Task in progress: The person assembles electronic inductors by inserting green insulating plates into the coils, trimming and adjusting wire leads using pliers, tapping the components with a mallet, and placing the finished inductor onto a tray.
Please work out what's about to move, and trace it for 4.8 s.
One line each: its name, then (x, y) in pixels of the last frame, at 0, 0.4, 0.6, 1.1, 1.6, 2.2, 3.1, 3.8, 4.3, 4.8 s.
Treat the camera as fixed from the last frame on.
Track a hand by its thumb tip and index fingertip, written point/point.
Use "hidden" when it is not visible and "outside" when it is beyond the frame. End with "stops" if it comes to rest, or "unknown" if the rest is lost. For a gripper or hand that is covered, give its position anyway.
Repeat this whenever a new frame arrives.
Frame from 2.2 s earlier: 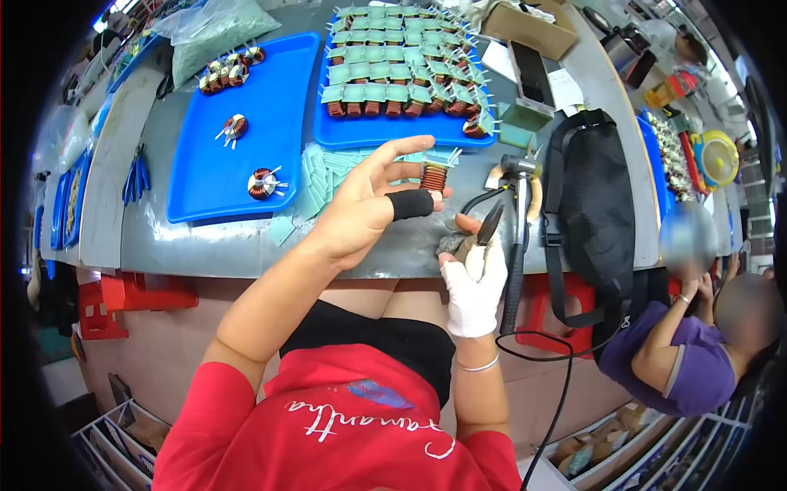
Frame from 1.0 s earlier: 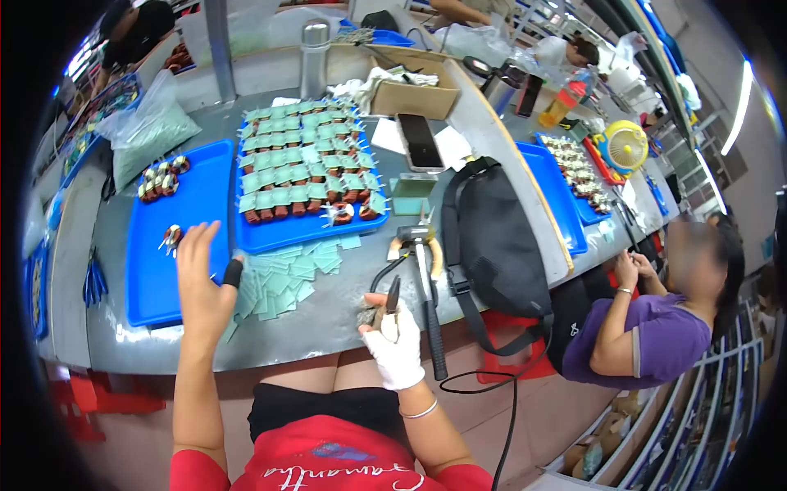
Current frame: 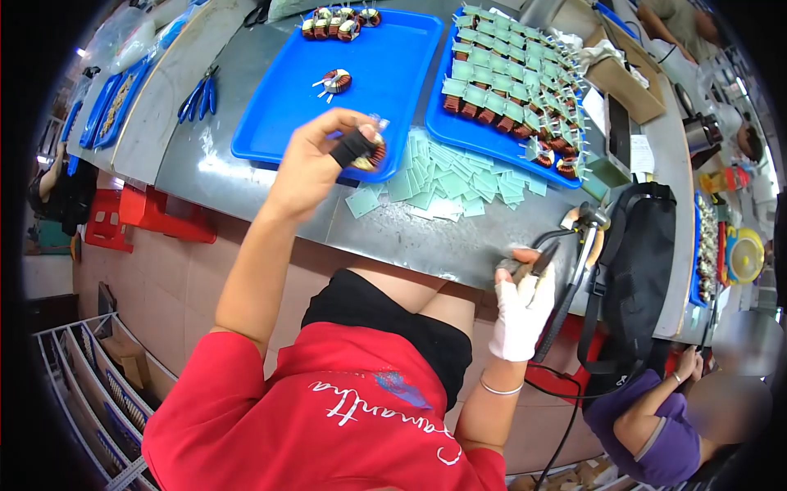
copper coil inductor with wire leads: (368, 152) (474, 266) (482, 274) (482, 275) (482, 281) (486, 282) (480, 248) (486, 253) (489, 246) (495, 251)
needle-nose pliers with wrapped handles: (536, 270) (534, 250) (541, 259) (538, 264) (535, 274) (534, 301) (505, 285) stops
left hand: (373, 137)/(377, 133) (475, 238)/(481, 252) (482, 243)/(488, 255) (486, 259)/(486, 257) (490, 252)/(485, 267) (485, 248)/(485, 261) (486, 257)/(499, 235) (473, 256)/(499, 241) (484, 256)/(508, 229) (469, 252)/(513, 237)
right hand: (498, 275)/(516, 253) (495, 251)/(503, 244) (499, 252)/(504, 251) (497, 256)/(504, 259) (500, 260)/(507, 261) (499, 279)/(504, 281) (494, 307)/(514, 271) (502, 303)/(509, 272) (511, 313)/(520, 270) (505, 308)/(520, 266)

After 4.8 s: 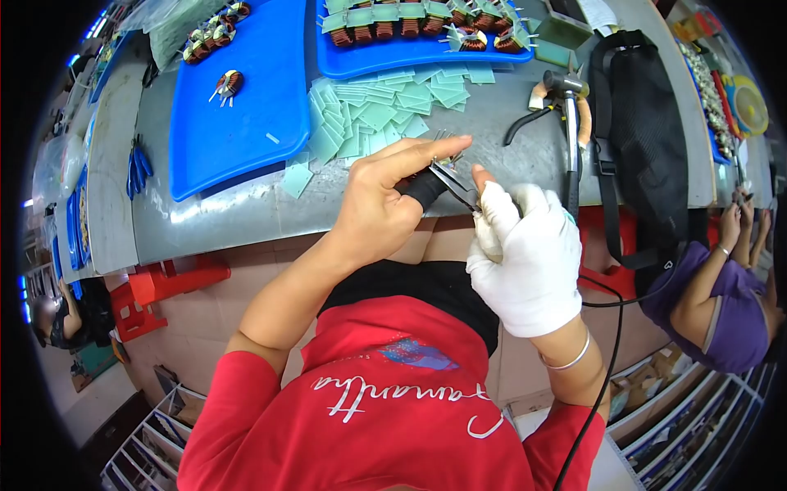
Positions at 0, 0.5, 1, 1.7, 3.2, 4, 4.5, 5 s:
copper coil inductor with wire leads: (437, 167) (448, 166) (446, 173) (460, 201) (451, 196) (458, 187) (474, 212) (467, 213)
needle-nose pliers with wrapped handles: (473, 204) (468, 207) (505, 207) (514, 221) (508, 218) (517, 212) (536, 176) (524, 173)
left hand: (417, 180)/(460, 141) (451, 186)/(465, 137) (460, 182)/(456, 121) (473, 225)/(489, 177) (478, 226)/(467, 162) (474, 198)/(464, 150) (481, 208)/(485, 185) (474, 186)/(465, 190)
right hand: (488, 229)/(481, 172) (482, 239)/(475, 190) (504, 244)/(508, 194) (518, 250)/(509, 214) (519, 241)/(517, 206) (501, 243)/(509, 197) (493, 186)/(504, 188) (475, 177)/(481, 185)

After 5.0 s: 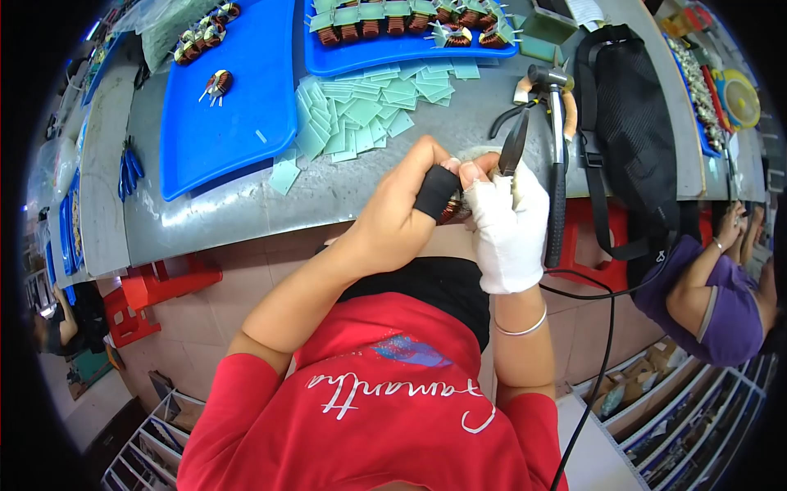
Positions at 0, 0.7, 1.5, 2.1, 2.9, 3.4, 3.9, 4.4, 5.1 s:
copper coil inductor with wire leads: (451, 204) (448, 197) (445, 173) (453, 175) (434, 149) (431, 173) (431, 169) (438, 169) (445, 164)
needle-nose pliers with wrapped handles: (508, 162) (514, 192) (545, 139) (513, 163) (481, 196) (474, 198) (484, 196) (472, 198) (462, 200)
left hand: (458, 177)/(450, 182) (434, 154)/(433, 167) (457, 185)/(459, 154) (465, 177)/(468, 151) (442, 171)/(463, 139) (436, 175)/(456, 146) (440, 178)/(455, 148) (441, 177)/(460, 135) (426, 182)/(455, 137)
right hand: (458, 168)/(465, 175) (458, 182)/(470, 182) (483, 157)/(534, 119) (482, 199)/(495, 161) (473, 231)/(489, 181) (487, 229)/(485, 176) (494, 222)/(492, 170) (484, 230)/(484, 174) (463, 236)/(464, 195)

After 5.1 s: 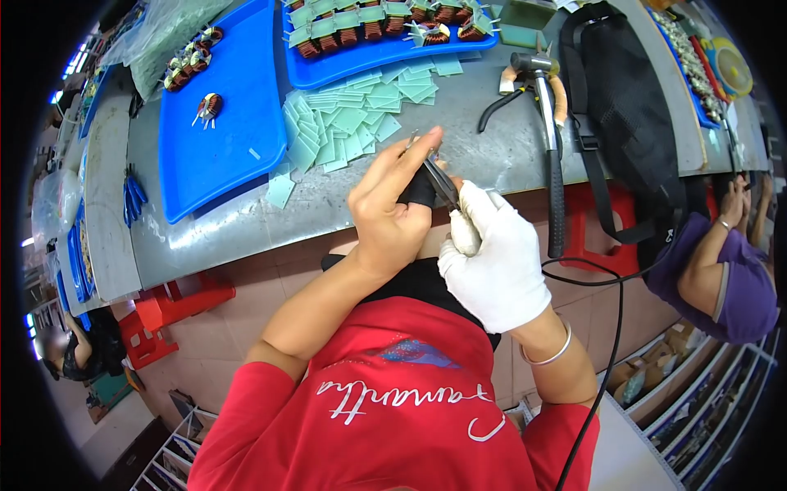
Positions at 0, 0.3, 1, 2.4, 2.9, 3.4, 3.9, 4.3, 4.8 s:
copper coil inductor with wire leads: (432, 163) (425, 163) (447, 197) (461, 228) (454, 226) (428, 172) (429, 179) (434, 186) (424, 171)
needle-nose pliers with wrapped handles: (453, 198) (462, 195) (502, 216) (529, 200) (525, 184) (500, 139) (491, 197) (495, 201) (483, 200)
left hand: (416, 183)/(438, 135) (435, 177)/(412, 112) (462, 220)/(472, 184) (461, 185)/(464, 196) (449, 182)/(469, 195) (443, 183)/(441, 133) (445, 191)/(453, 146) (456, 208)/(461, 164) (448, 183)/(430, 142)
right hand: (457, 233)/(454, 192) (463, 233)/(468, 185) (511, 242)/(491, 206) (473, 209)/(484, 202) (471, 203)/(481, 186) (483, 167)/(506, 129) (501, 224)/(491, 184) (500, 226)/(487, 195) (494, 232)/(494, 190)

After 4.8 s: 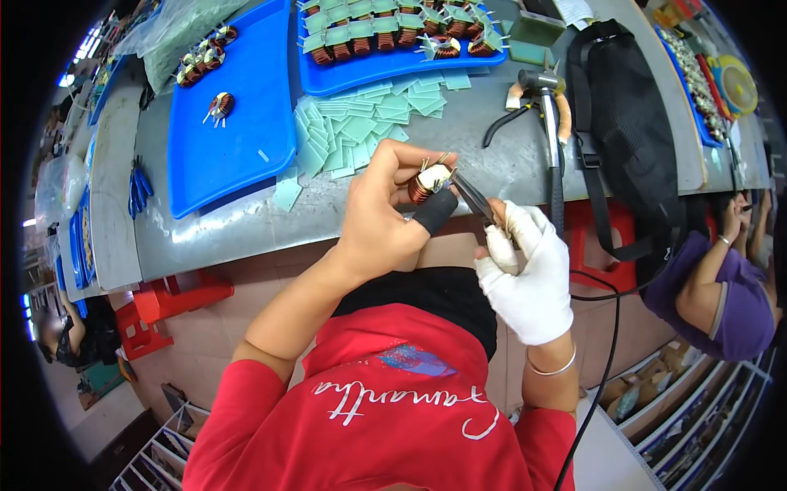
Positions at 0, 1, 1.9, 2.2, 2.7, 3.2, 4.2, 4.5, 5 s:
copper coil inductor with wire leads: (429, 183) (433, 190) (448, 185) (450, 198) (445, 203) (436, 196) (432, 197) (431, 198) (433, 203)
needle-nose pliers with wrapped handles: (484, 214) (482, 212) (502, 218) (497, 212) (490, 206) (487, 220) (489, 217) (487, 215) (489, 222)
left hand: (452, 196)/(436, 155) (441, 193)/(458, 163) (459, 212)/(458, 161) (468, 227)/(455, 175) (464, 225)/(441, 181) (447, 208)/(450, 176) (452, 225)/(441, 171) (453, 227)/(442, 179) (453, 234)/(440, 186)

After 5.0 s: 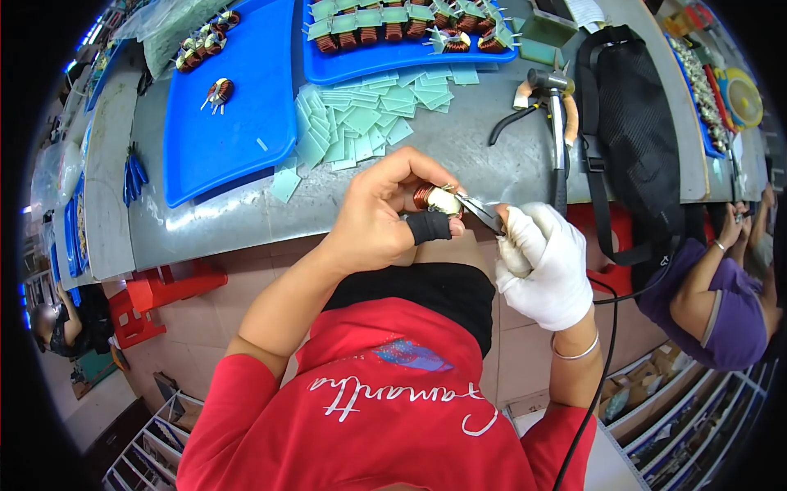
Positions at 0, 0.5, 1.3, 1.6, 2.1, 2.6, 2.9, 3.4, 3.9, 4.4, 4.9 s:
copper coil inductor with wire leads: (438, 201) (455, 201) (487, 199) (481, 205) (493, 210) (491, 213) (489, 215) (497, 212) (493, 208) (487, 206) (479, 208)
needle-nose pliers with wrapped handles: (493, 222) (514, 206) (529, 181) (530, 188) (541, 195) (538, 197) (531, 224) (551, 208) (540, 195) (529, 189) (520, 190)
green insulating plate: hidden hidden hidden (416, 154) (448, 171) (456, 182) (451, 183) (451, 191) (452, 186) (447, 190) (441, 193)
left hand: (457, 234)/(446, 184) (472, 225)/(459, 180) (338, 137)/(377, 106) (402, 144)/(414, 120) (433, 185)/(447, 149) (444, 204)/(458, 154) (441, 207)/(456, 159) (443, 216)/(454, 163) (445, 210)/(455, 160) (438, 211)/(455, 167) (431, 211)/(447, 168)
right hand: (507, 250)/(497, 212) (477, 233)/(500, 198) (486, 203)/(491, 179) (471, 209)/(492, 184) (484, 214)/(507, 195) (476, 216)/(499, 200) (462, 225)/(495, 199) (471, 226)/(499, 195) (466, 221)/(482, 187) (463, 219)/(472, 188) (459, 218)/(468, 193)

